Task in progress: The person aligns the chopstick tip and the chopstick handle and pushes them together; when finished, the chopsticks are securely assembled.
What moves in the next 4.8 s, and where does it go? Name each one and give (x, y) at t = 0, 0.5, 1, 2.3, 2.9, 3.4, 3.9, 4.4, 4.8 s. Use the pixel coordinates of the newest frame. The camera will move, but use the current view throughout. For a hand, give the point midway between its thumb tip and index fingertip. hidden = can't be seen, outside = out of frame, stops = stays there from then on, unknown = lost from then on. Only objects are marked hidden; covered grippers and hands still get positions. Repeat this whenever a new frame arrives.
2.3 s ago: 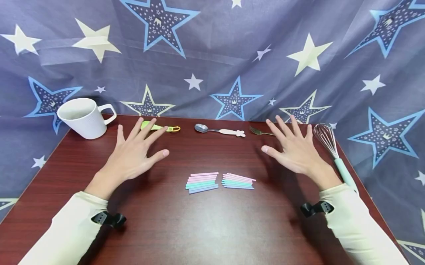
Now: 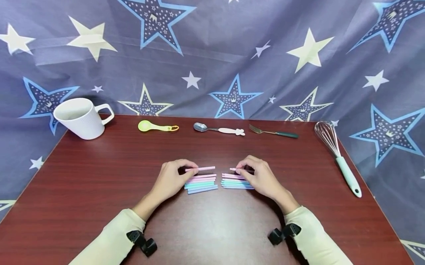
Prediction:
pink chopstick handle: (201, 169) (202, 162) (204, 165) (207, 170) (205, 170) (173, 157) (152, 146) stops
pink chopstick tip: (240, 170) (237, 164) (234, 166) (230, 169) (229, 170) (201, 157) (177, 143) stops
left hand: (195, 168) (195, 163) (198, 165) (201, 170) (199, 170) (166, 157) (145, 145) stops
right hand: (232, 170) (228, 164) (226, 167) (224, 170) (221, 172) (235, 171) (234, 174) stops

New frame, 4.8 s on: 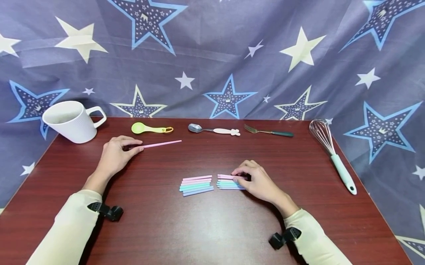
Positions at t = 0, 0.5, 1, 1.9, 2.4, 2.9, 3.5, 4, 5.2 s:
pink chopstick handle: (197, 177) (197, 177) (197, 177) (196, 178) (195, 174) (191, 163) (193, 162) (194, 165) (195, 168)
pink chopstick tip: (230, 176) (230, 176) (230, 176) (230, 177) (233, 175) (231, 165) (227, 161) (226, 163) (225, 166)
left hand: (140, 145) (170, 155) (189, 175) (189, 179) (188, 174) (183, 164) (183, 164) (185, 166) (188, 169)
right hand: (229, 176) (228, 176) (227, 178) (227, 179) (229, 176) (229, 166) (225, 163) (223, 164) (220, 167)

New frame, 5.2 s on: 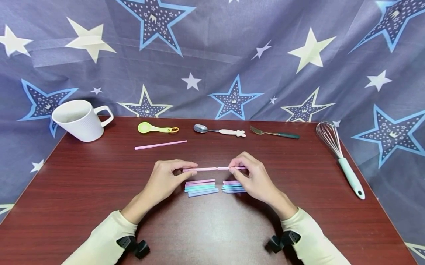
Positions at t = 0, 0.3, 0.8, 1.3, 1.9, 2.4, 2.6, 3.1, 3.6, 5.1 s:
pink chopstick handle: (201, 169) (202, 169) (203, 170) (205, 171) (204, 171) (187, 168) (173, 163) (153, 153) (149, 154) (148, 151)
pink chopstick tip: (232, 168) (231, 169) (231, 168) (230, 168) (230, 170) (217, 167) (202, 160) (179, 148) (174, 148) (175, 147)
left hand: (193, 169) (194, 170) (195, 171) (196, 172) (196, 172) (177, 168) (164, 163) (146, 153) (143, 154) (184, 164)
right hand: (226, 169) (224, 170) (224, 169) (223, 169) (223, 171) (228, 168) (232, 171) (232, 181) stops

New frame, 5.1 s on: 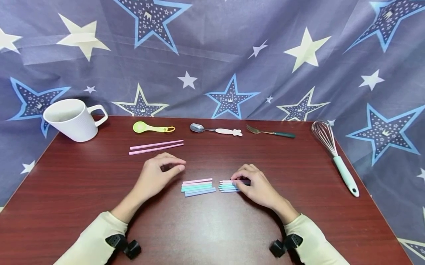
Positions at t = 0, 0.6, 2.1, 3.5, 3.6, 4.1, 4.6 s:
pink chopstick handle: (197, 181) (197, 181) (196, 180) (197, 168) (198, 168) (200, 169) (200, 172)
pink chopstick tip: (232, 181) (232, 181) (234, 181) (231, 166) (231, 166) (229, 168) (227, 170)
left hand: (180, 164) (194, 180) (192, 180) (193, 168) (194, 169) (195, 171) (197, 172)
right hand: (228, 182) (227, 182) (229, 181) (224, 167) (224, 167) (223, 169) (220, 171)

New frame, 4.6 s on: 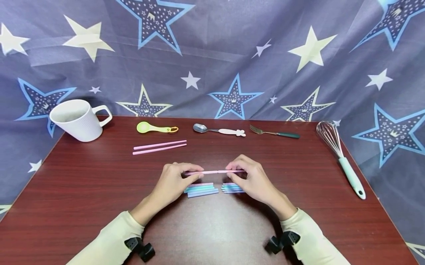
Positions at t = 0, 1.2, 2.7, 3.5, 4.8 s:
pink chopstick handle: (203, 172) (205, 174) (158, 159) (152, 156) (148, 157)
pink chopstick tip: (230, 171) (229, 173) (183, 154) (177, 152) (176, 151)
left hand: (200, 172) (200, 176) (153, 158) (147, 157) (199, 181)
right hand: (223, 172) (221, 174) (233, 179) (230, 184) (230, 184)

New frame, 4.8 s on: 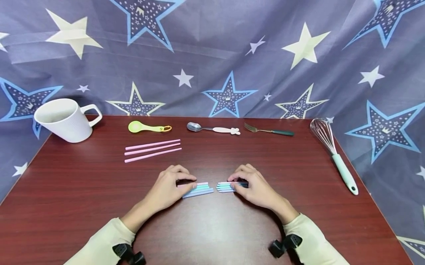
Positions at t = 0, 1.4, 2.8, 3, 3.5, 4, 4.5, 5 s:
pink chopstick handle: (195, 184) (193, 180) (195, 169) (195, 170) (196, 171) (197, 172) stops
pink chopstick tip: (231, 183) (233, 180) (225, 169) (224, 170) stops
left hand: (193, 181) (193, 179) (194, 170) (194, 170) (194, 171) (195, 172) (195, 172) (197, 175)
right hand: (225, 183) (227, 179) (219, 170) (218, 170) stops

